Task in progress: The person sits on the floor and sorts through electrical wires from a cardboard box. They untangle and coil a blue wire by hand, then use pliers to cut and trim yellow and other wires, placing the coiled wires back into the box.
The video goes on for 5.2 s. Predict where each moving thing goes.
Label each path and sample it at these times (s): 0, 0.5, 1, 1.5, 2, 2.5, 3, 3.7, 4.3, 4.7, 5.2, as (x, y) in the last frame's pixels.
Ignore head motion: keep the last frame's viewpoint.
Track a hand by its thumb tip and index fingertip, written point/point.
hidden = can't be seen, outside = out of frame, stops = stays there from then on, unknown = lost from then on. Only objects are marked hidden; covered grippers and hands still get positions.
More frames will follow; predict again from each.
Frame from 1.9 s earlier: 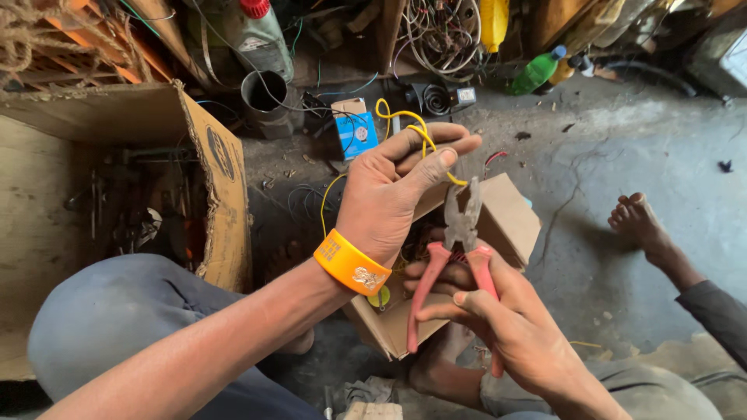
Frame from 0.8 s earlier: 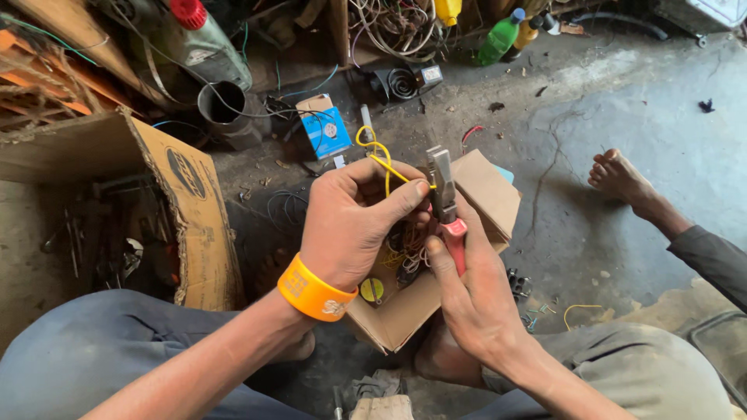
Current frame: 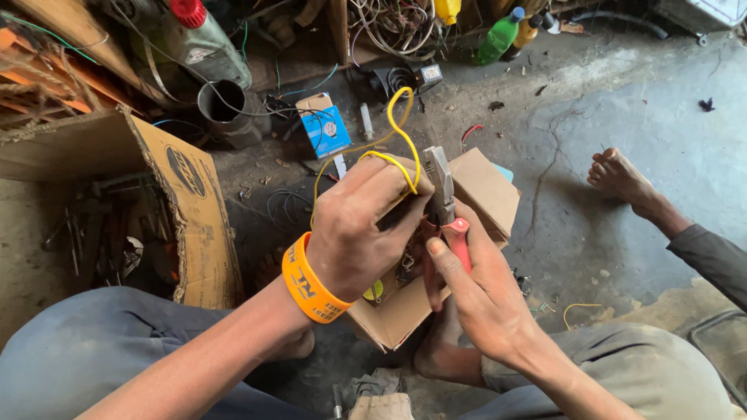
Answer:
red-handled pliers: (448, 222) (446, 225) (505, 178) (440, 192) (436, 188) (394, 218) (410, 191) (443, 245) (456, 241) (460, 230) (445, 220)
yellow wire: (399, 146) (385, 165) (433, 170) (347, 154) (340, 181) (351, 186) (380, 153) (394, 223) (393, 215) (393, 192) (397, 184)
left hand: (421, 198)/(420, 182) (418, 192)/(419, 190) (428, 196)/(422, 234) (267, 105)/(257, 50) (409, 181)/(396, 133) (351, 110)/(393, 118) (391, 189)/(376, 162) (391, 234)/(383, 251) (402, 235)/(412, 247) (410, 202)/(431, 214) (409, 194)/(419, 211)
right hand: (435, 241)/(425, 214) (427, 243)/(425, 204) (481, 192)/(477, 180) (429, 211)/(424, 191) (425, 208)/(426, 172) (393, 227)/(392, 206) (400, 213)/(405, 173) (426, 277)/(406, 233) (441, 274)/(428, 222) (449, 256)/(439, 212) (436, 246)/(440, 183)

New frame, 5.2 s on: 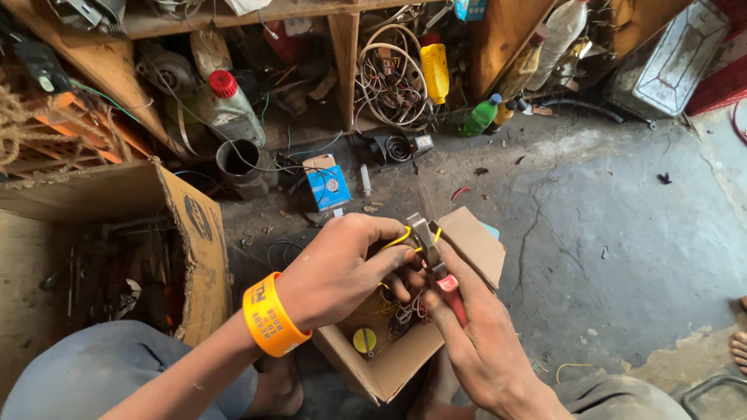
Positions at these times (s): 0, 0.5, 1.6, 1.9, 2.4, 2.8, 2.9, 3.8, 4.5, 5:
red-handled pliers: (440, 275) (428, 254) (455, 227) (454, 249) (531, 237) outside outside (521, 230) (545, 254) (401, 318)
yellow wire: (399, 241) (388, 228) (395, 237) (411, 259) (473, 252) (487, 186) (478, 229) (470, 274) (478, 284) (325, 215)
left hand: (410, 251)/(419, 266) (400, 234)/(403, 248) (406, 245)/(419, 256) (425, 272)/(420, 297) (414, 260)/(416, 264) (276, 199)/(263, 201) (277, 203)/(264, 206) (441, 316)/(421, 366) (453, 314)/(463, 352) (299, 155)/(340, 141)
right hand: (433, 298)/(436, 242) (424, 276)/(431, 215) (449, 240)/(441, 202) (439, 259)/(435, 223) (510, 248)/(513, 212) outside outside (487, 236)/(497, 220) (507, 254)/(517, 243) (379, 323)/(381, 308)

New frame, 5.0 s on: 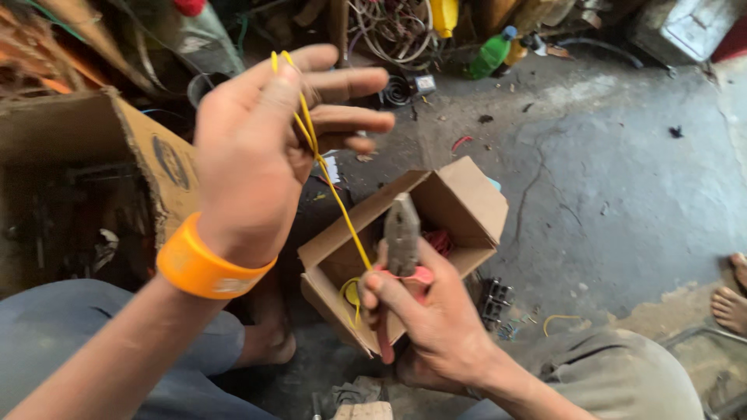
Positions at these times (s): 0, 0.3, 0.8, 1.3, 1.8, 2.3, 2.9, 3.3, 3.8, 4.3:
red-handled pliers: (402, 271) (544, 212) (423, 255) (500, 246) (485, 237) (497, 258) (455, 264) (459, 258) (505, 246) (494, 253)
yellow wire: (317, 154) (462, 224) (363, 153) (436, 243) (416, 223) (414, 220) (383, 211) (411, 200) (425, 232) (417, 252)
left hand: (284, 72)/(337, 58) (436, 237)/(450, 258) (362, 126)/(403, 111) (434, 245)/(426, 281) (417, 207)/(422, 264) (418, 213)/(415, 218) (382, 157)/(424, 174) (425, 238)/(440, 209) (437, 277)/(435, 265) (434, 266)/(447, 283)
right hand: (378, 275)/(380, 260) (497, 212)/(501, 205) (402, 255)/(400, 250) (463, 245)/(467, 239) (450, 236)/(451, 234) (467, 257)/(471, 249) (418, 266)/(425, 243) (426, 266)/(431, 244) (454, 261)/(465, 249) (448, 266)/(458, 249)

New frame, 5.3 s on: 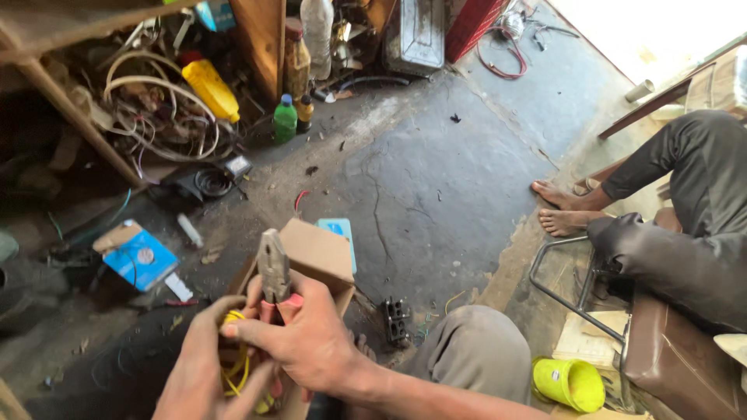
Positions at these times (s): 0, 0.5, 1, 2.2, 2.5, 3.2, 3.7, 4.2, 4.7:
red-handled pliers: (277, 300) (288, 269) (315, 211) (309, 160) (313, 162) (274, 174) (285, 254) (291, 259) (425, 149)
yellow wire: (237, 356) (199, 319) (283, 346) (258, 312) (230, 336) stops
dark grey wire: (126, 364) (126, 364) (126, 364) (126, 364) (113, 346) (77, 295) (222, 276) (250, 265) (295, 211)
light blue wire: hidden hidden hidden hidden hidden (84, 296) (211, 378) (197, 295) (169, 313)
left hand: (261, 364)/(240, 298) (219, 321)/(220, 314) (287, 346)/(275, 345) (309, 305)/(299, 301) (120, 340)/(128, 341) (86, 294)/(83, 299) (222, 320)/(228, 307) (219, 320)/(218, 306) (157, 319)/(158, 309)
right hand: (226, 327)/(247, 311) (250, 293)/(262, 286) (273, 207)/(281, 207) (282, 153)/(288, 149) (294, 150)/(297, 144) (248, 163)/(250, 157) (243, 256)/(237, 252) (264, 267)/(256, 269) (417, 121)/(413, 129)

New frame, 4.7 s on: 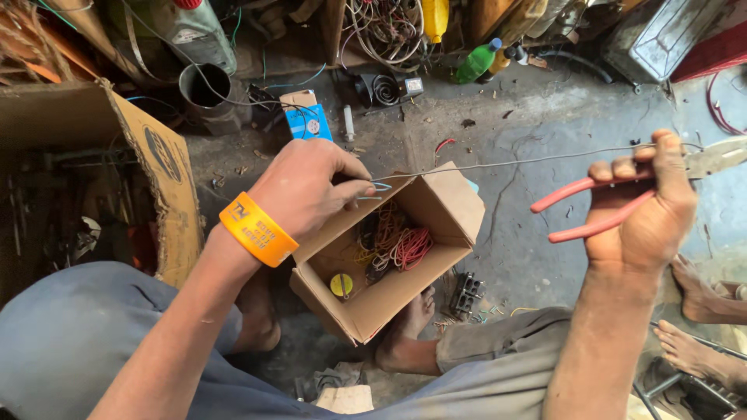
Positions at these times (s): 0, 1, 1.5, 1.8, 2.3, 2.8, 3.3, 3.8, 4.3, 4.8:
red-handled pliers: (659, 173) (655, 203) (437, 231) (493, 197) (491, 197) (494, 191) (404, 226) (413, 227) (469, 219) (450, 270)
dark grey wire: (502, 163) (386, 174) (364, 244) (366, 195) (417, 210) (425, 193) (385, 187) (357, 172) (379, 205) (366, 200)
light blue wire: (373, 191) (341, 228) (367, 266) (276, 227) (363, 253) (368, 315) (364, 191) (364, 206) (221, 171) (252, 187)
left hand: (368, 192)/(364, 183) (346, 200)/(338, 211) (384, 218)/(370, 246) (309, 160)/(286, 164) (391, 173)/(335, 212) (419, 213)/(419, 236) (337, 115)/(360, 122) (348, 118)/(361, 106) (346, 178)/(344, 178) (295, 113)/(331, 105)
right hand: (675, 141)/(661, 146) (711, 175)/(694, 186) (404, 229)/(395, 209) (452, 191)/(451, 185) (451, 189)/(453, 182) (456, 175)/(456, 166) (372, 233)/(372, 232) (385, 234)/(384, 231) (430, 222)/(424, 216) (405, 277)/(398, 261)

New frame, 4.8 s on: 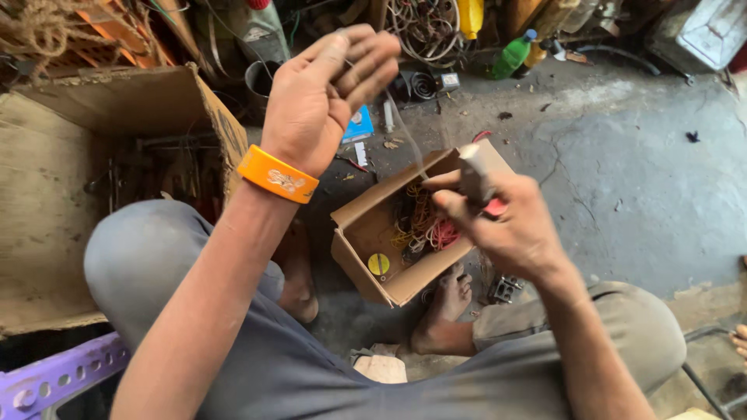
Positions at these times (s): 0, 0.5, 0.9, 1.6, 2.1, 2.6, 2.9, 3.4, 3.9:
red-handled pliers: (481, 196) (594, 266) (477, 306) (496, 253) (595, 252) (518, 240) (499, 249) (489, 243) (488, 248)
dark grey wire: (403, 128) (504, 279) (424, 213) (468, 155) (508, 243) (470, 213) (455, 211) (445, 217) (459, 229)
light blue wire: (302, 162) (328, 178) stops
left hand: (346, 47)/(375, 43) (479, 281)/(494, 314) (451, 223)/(460, 207) (508, 121)/(524, 131) (500, 234)/(486, 256) (450, 176)/(458, 203) (434, 179)/(445, 205) (437, 193)/(454, 220) (457, 207)/(478, 222)
right hand: (438, 203)/(432, 191) (535, 255)/(530, 251) (445, 305)/(437, 309) (465, 233)/(456, 239) (527, 241)/(535, 239) (480, 228)/(473, 219) (468, 234)/(456, 220) (465, 234)/(454, 236) (474, 246)/(475, 240)

